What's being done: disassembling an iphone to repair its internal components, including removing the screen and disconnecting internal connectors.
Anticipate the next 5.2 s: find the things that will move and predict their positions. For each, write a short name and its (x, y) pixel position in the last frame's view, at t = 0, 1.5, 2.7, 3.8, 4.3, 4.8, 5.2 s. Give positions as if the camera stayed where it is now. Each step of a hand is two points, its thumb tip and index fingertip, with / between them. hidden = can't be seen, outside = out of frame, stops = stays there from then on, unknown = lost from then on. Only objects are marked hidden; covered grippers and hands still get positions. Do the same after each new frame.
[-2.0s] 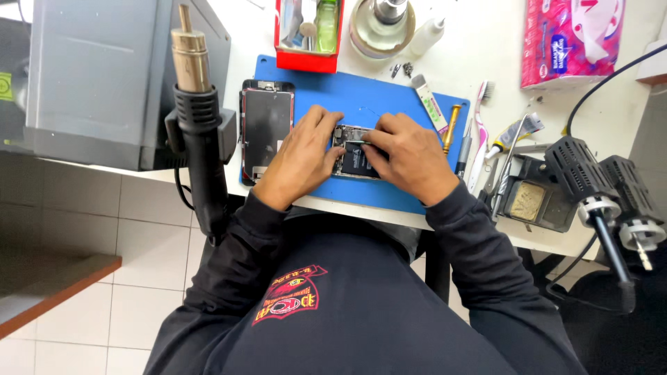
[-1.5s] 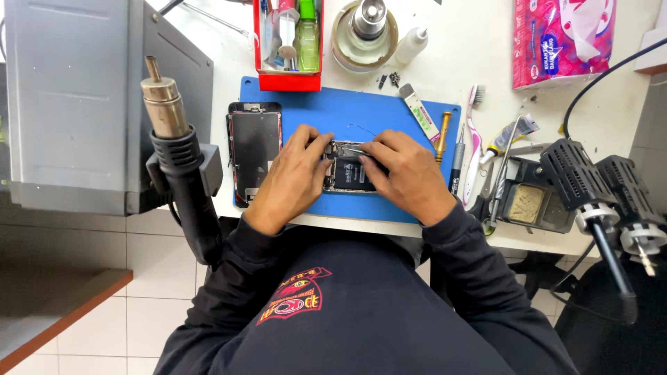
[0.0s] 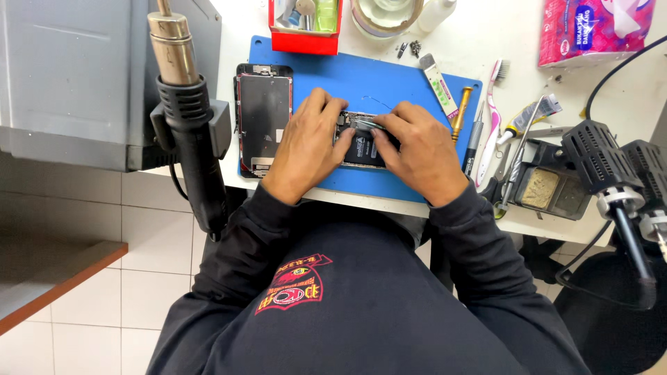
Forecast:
blue-green metal tweezers: (370, 126) (375, 129) (370, 136) (364, 136) (366, 149) (366, 144) (359, 129)
left hand: (349, 130)/(346, 104) (343, 129)/(354, 111) (336, 127)/(349, 100) stops
right hand: (375, 128)/(376, 125) (382, 132)/(379, 124) (373, 138)/(372, 134) (363, 140)/(368, 134) (363, 154)/(360, 143) (353, 148)/(349, 128) (342, 138)/(345, 135)

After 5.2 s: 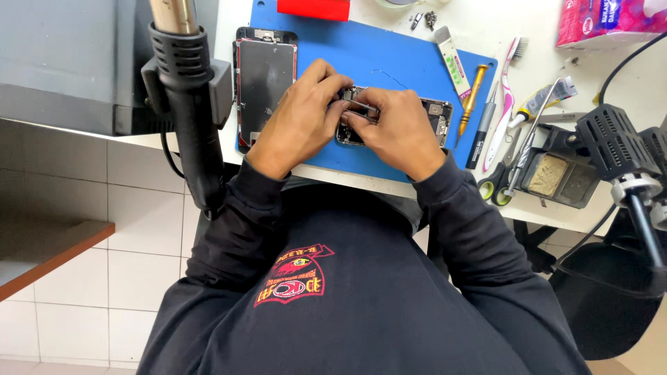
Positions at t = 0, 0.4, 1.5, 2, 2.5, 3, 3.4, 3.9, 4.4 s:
blue-green metal tweezers: (367, 107) (379, 110) (390, 125) (374, 143) (400, 138) (446, 108) (444, 91) (448, 84) (441, 89)
left hand: (340, 102)/(348, 90) (336, 92)/(349, 78) (335, 101)/(352, 87) (335, 98)/(349, 84) (347, 108)/(367, 94) (377, 139)/(374, 92) (360, 150)/(374, 82) (361, 149)/(371, 88) (353, 149)/(362, 95)
right hand: (349, 115)/(352, 113) (357, 118)/(362, 125) (380, 139)/(381, 127) (376, 147)/(371, 142) (398, 141)/(390, 118) (443, 115)/(442, 89) (452, 98)/(452, 80) (457, 94)/(457, 77) (451, 99)/(452, 94)

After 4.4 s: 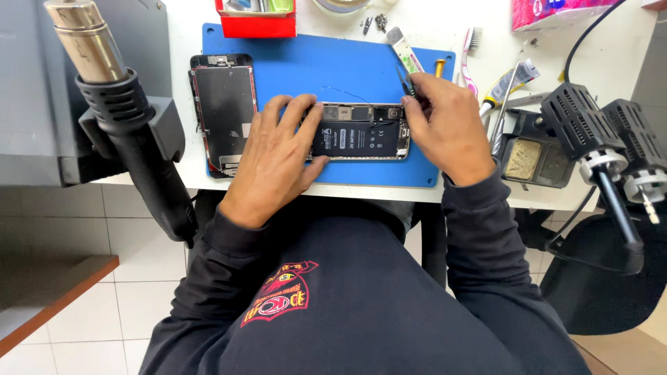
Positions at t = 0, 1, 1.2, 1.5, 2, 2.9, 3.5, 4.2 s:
blue-green metal tweezers: (407, 85) (357, 75) stops
gold precision screwdriver: (440, 72) (440, 72) (437, 88) (410, 69) (408, 77) (424, 69) (400, 87) (383, 90)
left hand: (321, 160)/(319, 107) (335, 123)/(343, 104) (327, 123)/(333, 106) (335, 129)/(339, 115) (343, 145)/(339, 118) (345, 154)/(335, 123) (343, 153)/(338, 121) (337, 153)/(331, 113)
right hand: (409, 98)/(409, 92) (423, 125)/(438, 95) (434, 120)/(449, 84) (407, 102)/(417, 56) (381, 96)/(390, 83) (403, 79)/(468, 26) (378, 98)/(443, 47) (364, 105)/(411, 56)

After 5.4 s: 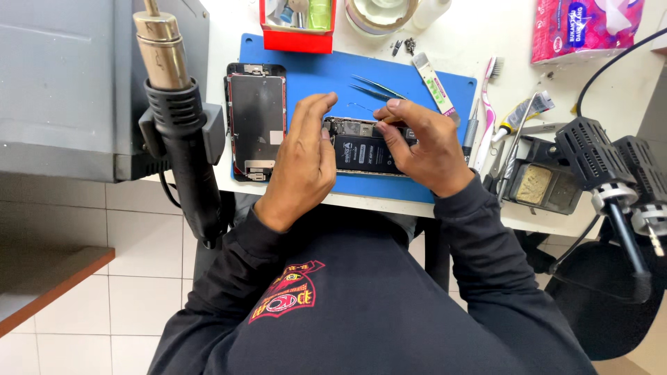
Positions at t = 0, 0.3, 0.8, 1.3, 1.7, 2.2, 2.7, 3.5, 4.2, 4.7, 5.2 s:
gold precision screwdriver: (387, 116) (385, 114) (387, 116) (398, 114) (399, 119) (402, 117) (399, 114) (403, 113) (407, 113) (406, 113) (427, 105)
left hand: (319, 133)/(337, 92) (318, 127)/(326, 93) (384, 131)/(379, 113) (341, 180)/(328, 107) (340, 153)/(330, 110) (331, 132)/(324, 117) (328, 128)/(326, 115) (332, 130)/(331, 118) (335, 125)/(338, 117) (338, 126)/(339, 119) (346, 127)/(342, 119)
right hand: (378, 124)/(389, 99) (380, 120)/(383, 101) (394, 118)/(388, 97) (394, 118)/(401, 90) (397, 120)/(401, 93) (400, 121)/(406, 94) (391, 120)/(401, 91) (404, 118)/(411, 88) (399, 123)/(411, 92) (403, 119)/(427, 80) (434, 102)/(470, 66)

